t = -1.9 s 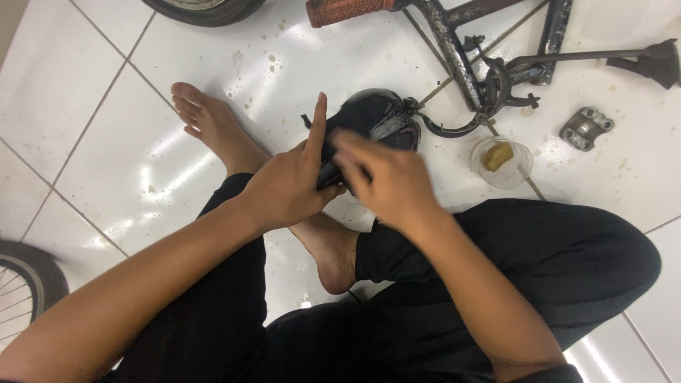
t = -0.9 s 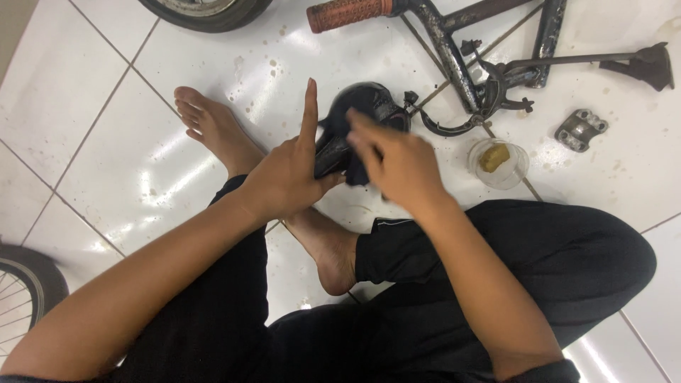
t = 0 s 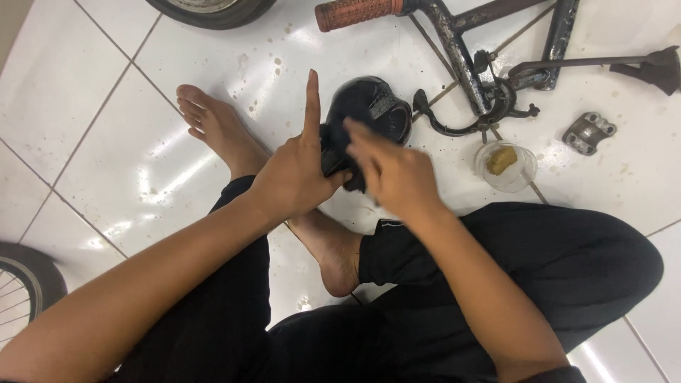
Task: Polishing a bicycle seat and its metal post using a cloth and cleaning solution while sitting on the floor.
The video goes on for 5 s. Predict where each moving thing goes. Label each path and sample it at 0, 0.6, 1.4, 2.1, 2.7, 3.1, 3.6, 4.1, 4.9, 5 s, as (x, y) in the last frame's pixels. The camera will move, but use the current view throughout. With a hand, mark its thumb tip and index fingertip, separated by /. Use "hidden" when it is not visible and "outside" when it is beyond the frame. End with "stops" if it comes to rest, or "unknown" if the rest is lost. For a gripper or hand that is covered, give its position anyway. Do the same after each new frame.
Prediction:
black bicycle seat with metal post: (364, 126) (360, 142) (352, 151) (348, 149) (362, 150) (364, 151) (363, 153) (363, 147) (352, 152) (352, 146)
dark navy cloth: (349, 144) (360, 123) (364, 114) (343, 123) (336, 157) (326, 180) (325, 179) (344, 153) (363, 114) (351, 130)
left hand: (334, 175)/(307, 76) (349, 183)/(319, 103) (330, 207)/(312, 170) (329, 206)/(307, 170) (326, 222)/(301, 181) (328, 220)/(288, 208) (332, 216)/(287, 195) (333, 220)/(291, 200) (335, 213)/(293, 201) (333, 212)/(292, 200)
right hand: (358, 152)/(347, 127) (359, 138)/(352, 121) (355, 143)/(355, 127) (342, 150)/(331, 136) (345, 181)/(331, 159) (331, 207)/(312, 179) (336, 210)/(317, 180) (352, 183)/(333, 156) (372, 133)/(367, 110) (359, 169)/(345, 143)

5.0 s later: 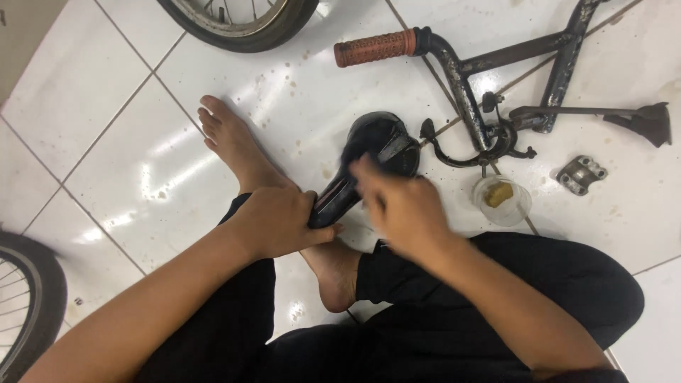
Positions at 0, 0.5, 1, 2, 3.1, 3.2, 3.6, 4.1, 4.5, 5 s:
black bicycle seat with metal post: (362, 166) (361, 174) (362, 181) (369, 180) (365, 184) (372, 166) (364, 161) (361, 152) stops
dark navy cloth: (364, 152) (369, 132) (367, 136) (372, 130) (372, 151) (354, 165) (379, 122) (382, 116) (382, 117) (391, 133)
left hand: (340, 229)/(299, 214) (345, 221)/(306, 231) (356, 235)/(352, 205) (365, 234)/(356, 221) (222, 102)/(207, 107) (361, 241)/(338, 228) (358, 224)/(336, 200) (356, 209)/(336, 188) (330, 187)/(325, 149) (327, 168)/(326, 151)
right hand: (369, 190)/(357, 164) (381, 145)/(369, 124) (379, 152)/(367, 134) (380, 149)/(368, 133) (376, 183)/(358, 166) (360, 188)/(343, 174) (388, 158)/(370, 140) (397, 141)/(386, 111) (391, 146)/(391, 112) (388, 152)/(388, 122)

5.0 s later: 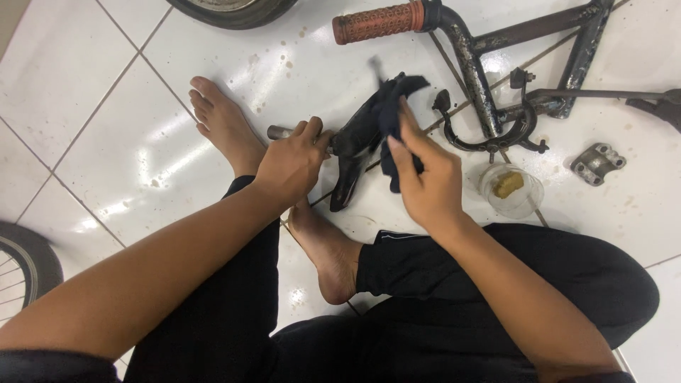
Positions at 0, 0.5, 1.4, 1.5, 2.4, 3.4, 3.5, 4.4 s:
dark navy cloth: (395, 115) (396, 123) (394, 122) (386, 130) (387, 121) (359, 120) (370, 105) (354, 138)
left hand: (325, 154)/(324, 137) (321, 153)/(322, 138) (321, 155)/(320, 135) (320, 155)/(319, 137) (317, 154)/(317, 135) (318, 153)/(310, 143) (317, 153)/(313, 143) (321, 155)/(311, 138)
right hand: (391, 135)/(391, 102) (391, 138)/(392, 115) (388, 128)/(398, 108) (379, 149)/(384, 129) (388, 124)/(388, 83) (383, 166)/(342, 147) (382, 145)/(345, 121) (374, 166)/(333, 158)

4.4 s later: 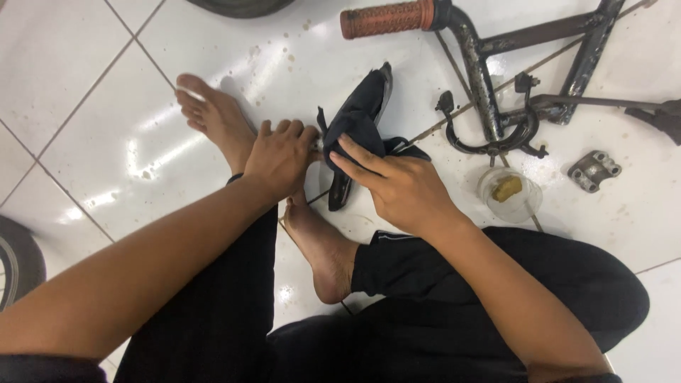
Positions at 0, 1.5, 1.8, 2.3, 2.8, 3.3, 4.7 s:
black bicycle seat with metal post: (356, 128) (348, 113) (345, 109) (339, 108) (343, 108) (336, 109) (341, 102)
dark navy cloth: (356, 138) (332, 185) (349, 147) (347, 165) (356, 173) (346, 165) (361, 162)
left hand: (320, 154)/(310, 137) (311, 141)/(297, 139) (309, 137)/(297, 140) (307, 129)/(300, 135) (312, 129)/(298, 150) (309, 123)/(295, 157) (314, 151)/(299, 123)
right hand: (375, 167)/(335, 158) (360, 193)/(320, 189) (363, 173)/(335, 159) (367, 187)/(337, 171) (356, 193)/(339, 163) (351, 203)/(334, 185) (350, 174)/(348, 154)

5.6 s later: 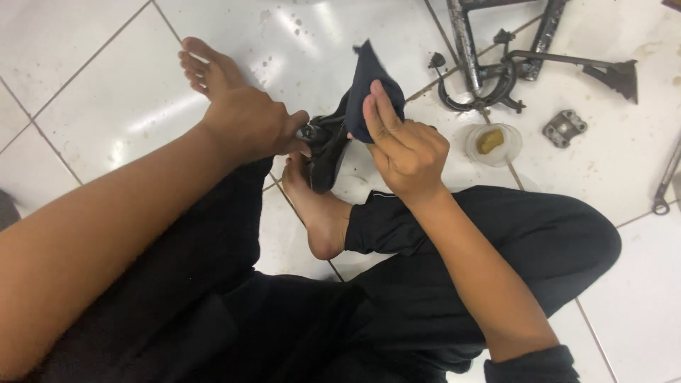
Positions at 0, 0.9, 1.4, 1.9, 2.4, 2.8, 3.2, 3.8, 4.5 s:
black bicycle seat with metal post: (335, 130) (331, 131) (333, 128) (331, 119) (330, 116) (332, 114) (330, 112) (327, 109) (324, 103)
dark navy cloth: (372, 98) (361, 96) (378, 101) (352, 138) (343, 147) (356, 135) (345, 133) (352, 107) (342, 137)
left hand: (293, 144)/(294, 116) (309, 145)/(279, 120) (291, 147)/(281, 119) (289, 141)/(276, 103) (298, 147)/(268, 119) (299, 141)/(269, 113) (298, 145)/(281, 113) (293, 144)/(290, 109) (300, 122)/(291, 107)
right hand: (379, 114)/(361, 96) (348, 125)/(342, 92) (374, 115)/(360, 87) (339, 157)/(333, 124) (334, 179)/(328, 146) (342, 159)/(329, 139) (348, 141)/(332, 116) (346, 136)/(333, 106) (342, 146)/(331, 121)

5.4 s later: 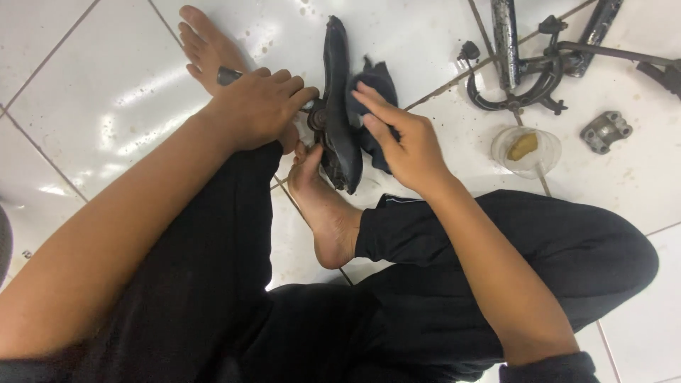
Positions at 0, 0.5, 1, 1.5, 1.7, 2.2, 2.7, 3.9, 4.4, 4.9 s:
dark navy cloth: (373, 104) (361, 99) (356, 124) (358, 129) (355, 109) (354, 119) (350, 153) (348, 159) (349, 159) (344, 163)
left hand: (291, 141)/(311, 88) (289, 136)/(308, 94) (292, 138)/(306, 95) (293, 109)/(310, 98) (299, 110)/(314, 95) (297, 108)/(312, 95) (294, 108)/(312, 95) (286, 104)/(313, 94) (292, 116)/(310, 94) (291, 108)/(303, 88)
right hand: (365, 123)/(355, 98) (352, 123)/(341, 97) (347, 135)/(328, 112) (344, 139)/(328, 124) (354, 112)/(331, 90) (349, 119)/(326, 98) (342, 134)/(317, 128) (340, 136)/(320, 133) (350, 194)/(329, 175) (322, 190)/(342, 138)

